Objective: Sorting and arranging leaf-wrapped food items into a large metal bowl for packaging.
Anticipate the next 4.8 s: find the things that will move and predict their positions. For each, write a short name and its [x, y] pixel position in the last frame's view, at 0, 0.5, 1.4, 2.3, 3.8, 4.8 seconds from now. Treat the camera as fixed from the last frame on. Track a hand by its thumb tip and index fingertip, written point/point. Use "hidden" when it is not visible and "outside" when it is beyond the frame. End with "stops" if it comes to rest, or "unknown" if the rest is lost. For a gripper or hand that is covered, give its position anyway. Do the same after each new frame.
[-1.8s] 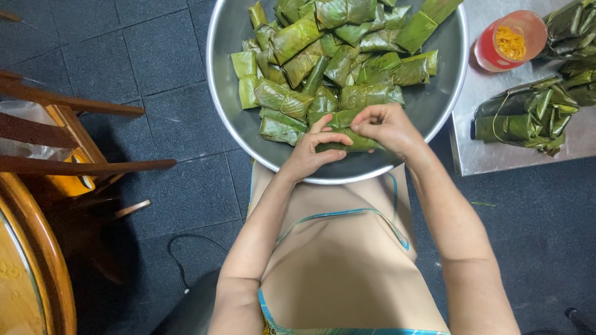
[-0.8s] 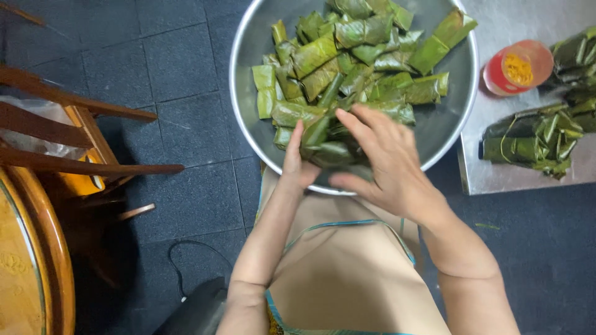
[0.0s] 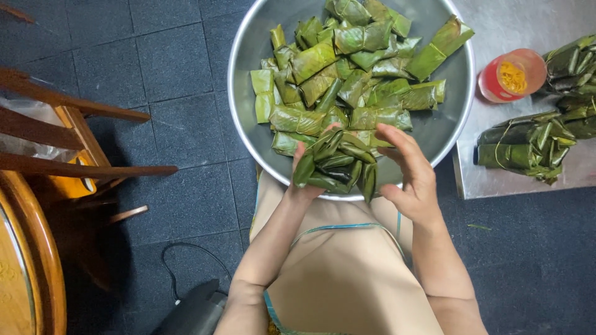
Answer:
tied bundle of leaf-wrapped parcels: [336, 164] [336, 162] [339, 166] [355, 153] [357, 161] [354, 151]
brownish-green leaf-wrapped parcel: [320, 84] [320, 84] [320, 84] [320, 84] [372, 131] [411, 153]
left hand: [298, 140]/[337, 121] [297, 139]/[332, 118] [305, 148]/[332, 124] [340, 165]/[339, 146] [339, 123]/[346, 119] [338, 125]/[349, 124]
right hand: [377, 196]/[385, 131] [345, 206]/[353, 181] [355, 205]/[359, 160] [373, 159]/[363, 143] [394, 121]/[391, 119] [424, 124]/[425, 126]

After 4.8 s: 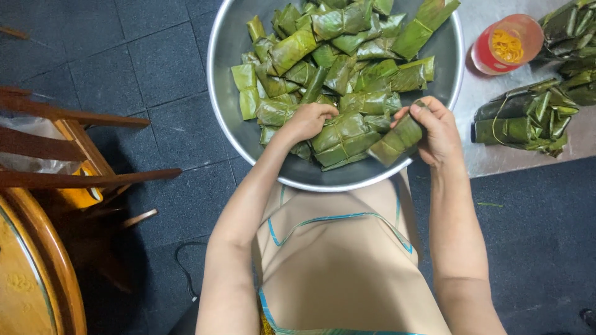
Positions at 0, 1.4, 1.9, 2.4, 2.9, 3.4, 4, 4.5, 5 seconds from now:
brownish-green leaf-wrapped parcel: [399, 139] [384, 111] [375, 119] [353, 124] [346, 126] [340, 124] stops
yellow-green leaf-wrapped parcel: [292, 50] [292, 50] [292, 50] [292, 50] [292, 50] [292, 50] [323, 97] [370, 126] [410, 130]
left hand: [326, 115]/[337, 113] [339, 135]/[334, 132] [339, 137]/[328, 131] [349, 134]/[336, 116] [346, 138]/[334, 126] [324, 118]/[329, 99] [304, 90]/[312, 93] [349, 128]/[349, 104] [355, 171]/[342, 145]
right hand: [411, 107]/[413, 109] [397, 100]/[399, 100] [382, 111]/[386, 111] [350, 120]/[353, 116] [343, 120]/[348, 103] [368, 109]/[366, 96] [387, 118]/[396, 82] [383, 133]/[391, 109] [425, 129]/[426, 125]

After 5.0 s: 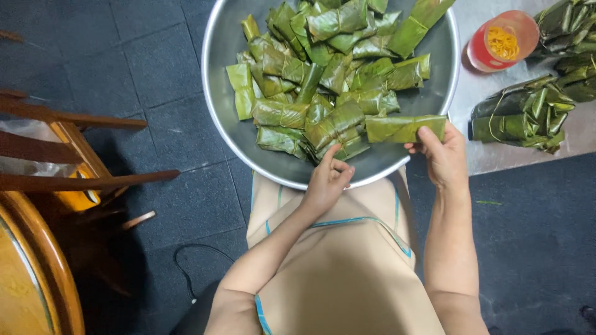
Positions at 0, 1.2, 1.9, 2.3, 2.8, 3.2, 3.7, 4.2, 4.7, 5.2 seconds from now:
tied bundle of leaf-wrapped parcels: [336, 133] [337, 128] [338, 130] [339, 128] [340, 134] [325, 141] [312, 155] [321, 158] [314, 147] [318, 155]
yellow-green leaf-wrapped parcel: [405, 128] [377, 126] [359, 130] [356, 130] [346, 143] [327, 155] hidden hidden hidden hidden
left hand: [351, 170]/[338, 144] [349, 148]/[350, 138] [347, 167]/[349, 146] [355, 168]/[352, 153] [324, 152]/[315, 129] [313, 132]/[298, 123] [280, 127]/[312, 121] [282, 134]/[314, 122] [263, 135]/[289, 108] [274, 139]/[301, 112]
right hand: [420, 127]/[421, 123] [387, 126]/[388, 122] [368, 120]/[368, 119] [363, 121]/[364, 118] [367, 126]/[374, 114] [329, 136]/[345, 114] [299, 199]/[303, 121] [337, 169]/[335, 115] [345, 180]/[350, 160] [353, 173]/[354, 159]

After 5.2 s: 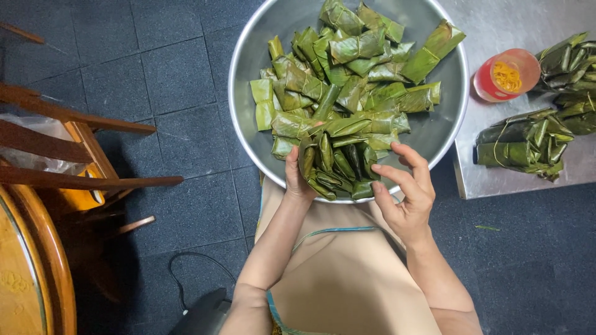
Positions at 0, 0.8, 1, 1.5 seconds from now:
right hand: [373, 181]/[376, 168] [361, 173]/[366, 148] [351, 177]/[363, 140] [342, 180]/[362, 137]

